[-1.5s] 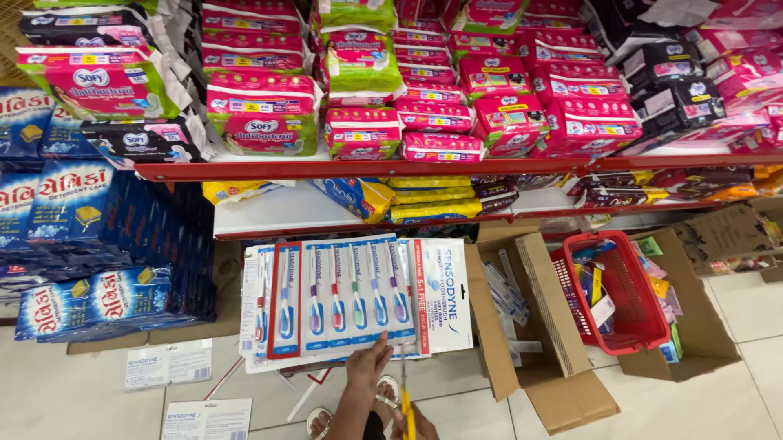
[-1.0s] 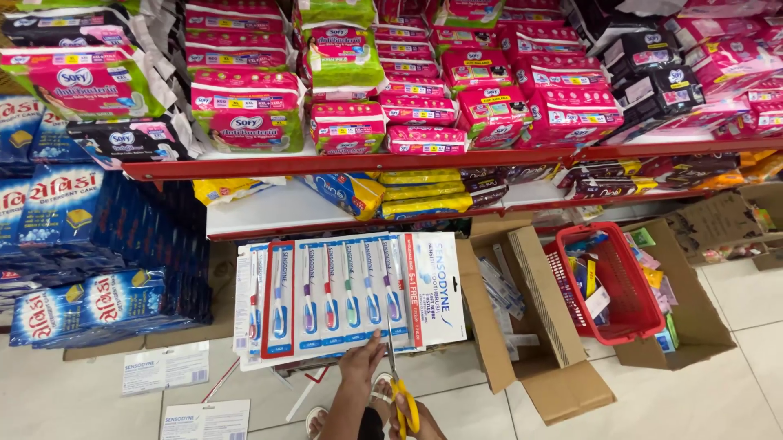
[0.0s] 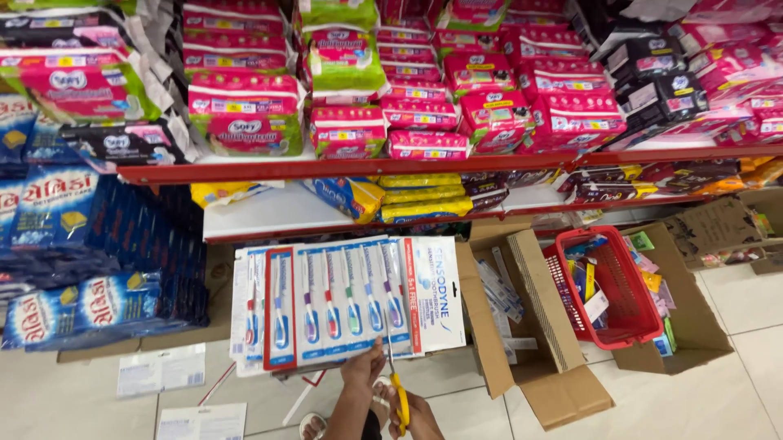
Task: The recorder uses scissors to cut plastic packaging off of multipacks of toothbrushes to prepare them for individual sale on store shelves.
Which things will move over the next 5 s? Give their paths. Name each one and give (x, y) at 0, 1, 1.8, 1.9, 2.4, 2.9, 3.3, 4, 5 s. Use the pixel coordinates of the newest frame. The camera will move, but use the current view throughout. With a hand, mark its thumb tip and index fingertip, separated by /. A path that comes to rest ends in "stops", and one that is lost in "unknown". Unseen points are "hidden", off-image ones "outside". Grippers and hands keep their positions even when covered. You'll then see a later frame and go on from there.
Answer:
yellow-handled scissors: (395, 379) (392, 363) (393, 355) (391, 354) (430, 404) (417, 314) (416, 337) (404, 390) (402, 380)
six-toothbrush blister sheet: (336, 302) (338, 296) (335, 300) (335, 299) (325, 295) (345, 307) (343, 295) (328, 289) (328, 293)
left hand: (382, 340)/(377, 344) (383, 339)/(376, 347) (382, 342)/(378, 347) (381, 341)/(377, 344) (368, 343)/(363, 348) (352, 367)/(350, 360) (286, 373)/(308, 361) (358, 328)/(353, 323) (360, 332)/(356, 329)
right hand: (391, 387)/(381, 398) (385, 364)/(380, 386) (378, 365)/(383, 383) (378, 366)/(382, 381) (425, 408)/(445, 431) (400, 317)/(403, 316) (396, 331)/(403, 329) (406, 399)/(397, 420) (410, 383)/(399, 415)

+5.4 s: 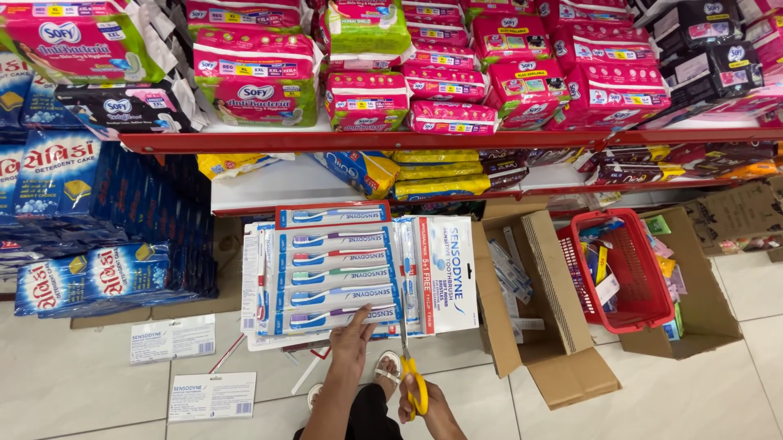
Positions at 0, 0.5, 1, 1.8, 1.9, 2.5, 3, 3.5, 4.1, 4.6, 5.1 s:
yellow-handled scissors: (409, 359) (408, 349) (407, 343) (404, 340) (407, 337) (405, 324) (404, 317) (403, 309) (405, 299) (409, 293) (411, 287)
six-toothbrush blister sheet: (336, 269) (337, 269) (338, 274) (337, 279) (339, 279) (343, 285) (343, 281) (344, 283) (342, 285) (346, 290) (350, 291)
left hand: (368, 310)/(364, 306) (368, 311)/(367, 316) (368, 316)/(366, 315) (366, 323)/(362, 321) (366, 326)/(361, 323) (368, 332)/(366, 330) (365, 331)/(361, 327) (365, 331)/(363, 328) (364, 338)/(363, 333) (365, 343)/(365, 342) (365, 346)/(364, 341)
right hand: (411, 369)/(403, 394) (406, 357)/(404, 383) (404, 345)/(402, 373) (396, 339)/(399, 366) (396, 337)/(399, 364) (398, 322)/(394, 344) (393, 319)/(390, 332) (391, 308)/(388, 324) (398, 295)/(396, 315) (402, 287)/(400, 305) (402, 278)/(402, 286)

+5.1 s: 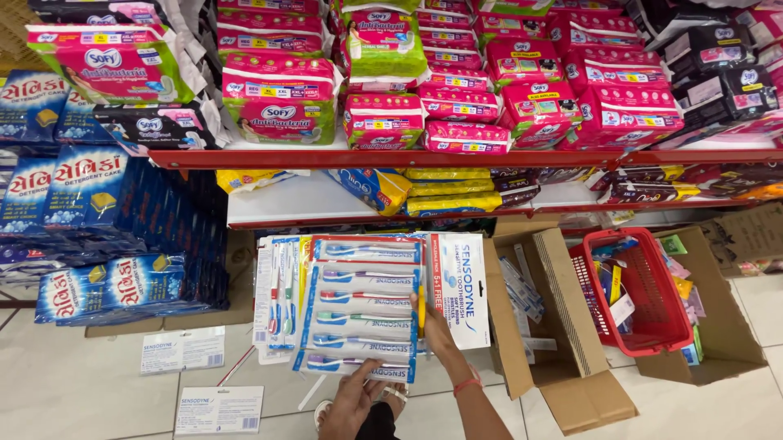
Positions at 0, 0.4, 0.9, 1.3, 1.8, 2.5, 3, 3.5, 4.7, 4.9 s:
yellow-handled scissors: (422, 303) (420, 298) (440, 338) (463, 330) (439, 300) (435, 330) (429, 394) (427, 386) (422, 344) (428, 328)
six-toothbrush blister sheet: (361, 307) (358, 307) (344, 302) (336, 289) (340, 291) (360, 276) (357, 257) (357, 259) (357, 266) (358, 272)
left hand: (376, 363)/(375, 358) (374, 363)/(371, 359) (348, 351)/(341, 344) (310, 317)/(302, 302) (295, 320)/(301, 318) (391, 320)/(387, 316) (397, 304)/(389, 301) (397, 303)/(391, 304) (404, 307)/(400, 307) (406, 319)/(402, 318)
right hand: (414, 294)/(413, 303) (411, 295)/(413, 304) (430, 328)/(432, 354) (447, 333)/(449, 335) (421, 301)/(420, 304) (418, 329)/(425, 327) (419, 400)/(420, 413) (423, 388)/(413, 391) (411, 349)/(414, 369) (418, 332)/(420, 355)

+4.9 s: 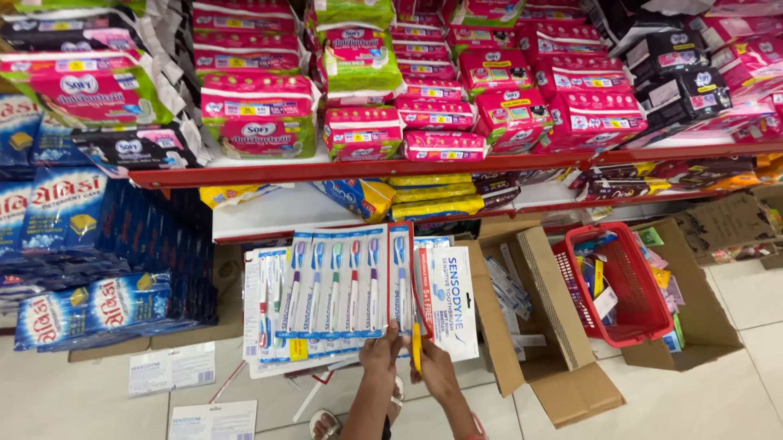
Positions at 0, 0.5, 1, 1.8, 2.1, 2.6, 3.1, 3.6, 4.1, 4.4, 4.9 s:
yellow-handled scissors: (416, 332) (415, 318) (415, 322) (417, 294) (413, 299) (414, 289) (424, 295) (413, 342) (407, 384) stops
left hand: (395, 325)/(391, 325) (394, 330)/(389, 324) (393, 330)/(388, 325) (394, 344)/(388, 337) (387, 344)/(381, 339) (386, 348)/(382, 340) (321, 343)/(319, 337) (367, 326)/(361, 323) stops
right hand: (407, 336)/(409, 359) (405, 318)/(408, 340) (408, 323)/(404, 344) (415, 295)/(411, 307) (406, 300)/(411, 321) (407, 289)/(409, 307) (411, 293)/(408, 295) (397, 352)/(392, 357) (405, 388)/(396, 411) (410, 381)/(402, 408) (409, 381)/(402, 409)

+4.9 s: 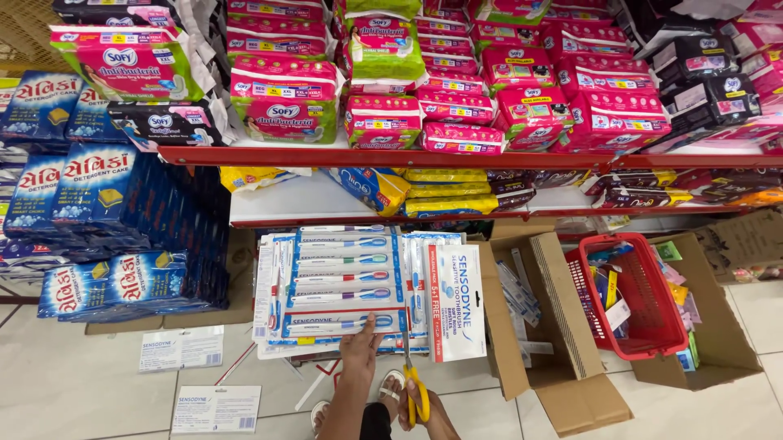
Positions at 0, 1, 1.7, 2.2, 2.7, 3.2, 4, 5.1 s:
yellow-handled scissors: (410, 372) (411, 366) (407, 366) (408, 365) (411, 357) (409, 347) (408, 335) (409, 322)
six-toothbrush blister sheet: (345, 282) (345, 285) (341, 298) (345, 304) (349, 308) stops
left hand: (373, 318)/(366, 317) (373, 325)/(367, 323) (370, 342)/(364, 340) (368, 353)/(368, 353) (370, 360)/(366, 355) (369, 360)/(366, 356) (369, 357)/(369, 352) (372, 357)/(374, 354)
right hand: (412, 374)/(404, 401) (407, 368)/(406, 394) (400, 366)/(399, 392) (402, 363)/(397, 387) (404, 354)/(404, 382) (401, 343)/(397, 365) (403, 331)/(396, 358) (399, 322)/(399, 334)

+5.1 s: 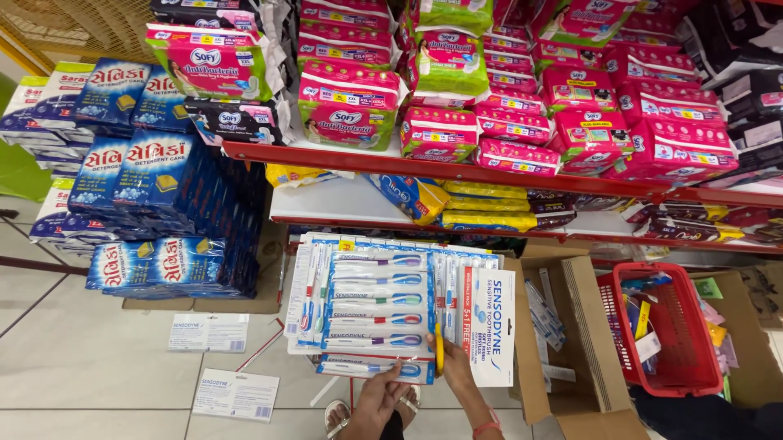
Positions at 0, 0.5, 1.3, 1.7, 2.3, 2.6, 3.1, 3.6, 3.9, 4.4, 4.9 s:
yellow-handled scissors: (438, 335) (440, 320) (439, 323) (437, 316) (451, 317) (451, 356) (453, 347) (463, 367) (505, 339) (443, 293) (430, 349)
six-toothbrush blister sheet: (378, 315) (379, 320) (376, 324) (377, 318) (375, 315) (376, 323) (387, 329) (394, 305) (395, 264) (403, 296) (360, 359)
left hand: (396, 366)/(397, 363) (397, 373)/(395, 368) (391, 375)/(391, 370) (393, 370)/(393, 368) (386, 367)/(384, 362) (387, 369)/(384, 362) (393, 353)/(373, 334) (393, 300)/(387, 296) (397, 277)/(387, 263) (407, 323)/(403, 305) (294, 320)/(343, 327)
right hand: (429, 334)/(426, 346) (430, 318)/(425, 335) (430, 319)/(424, 339) (426, 316)/(424, 332) (441, 320)/(434, 330) (428, 362)/(434, 367) (449, 357)/(442, 364) (474, 375)/(461, 384) (528, 349)/(503, 373) (414, 325)/(428, 302) (451, 372)/(444, 348)

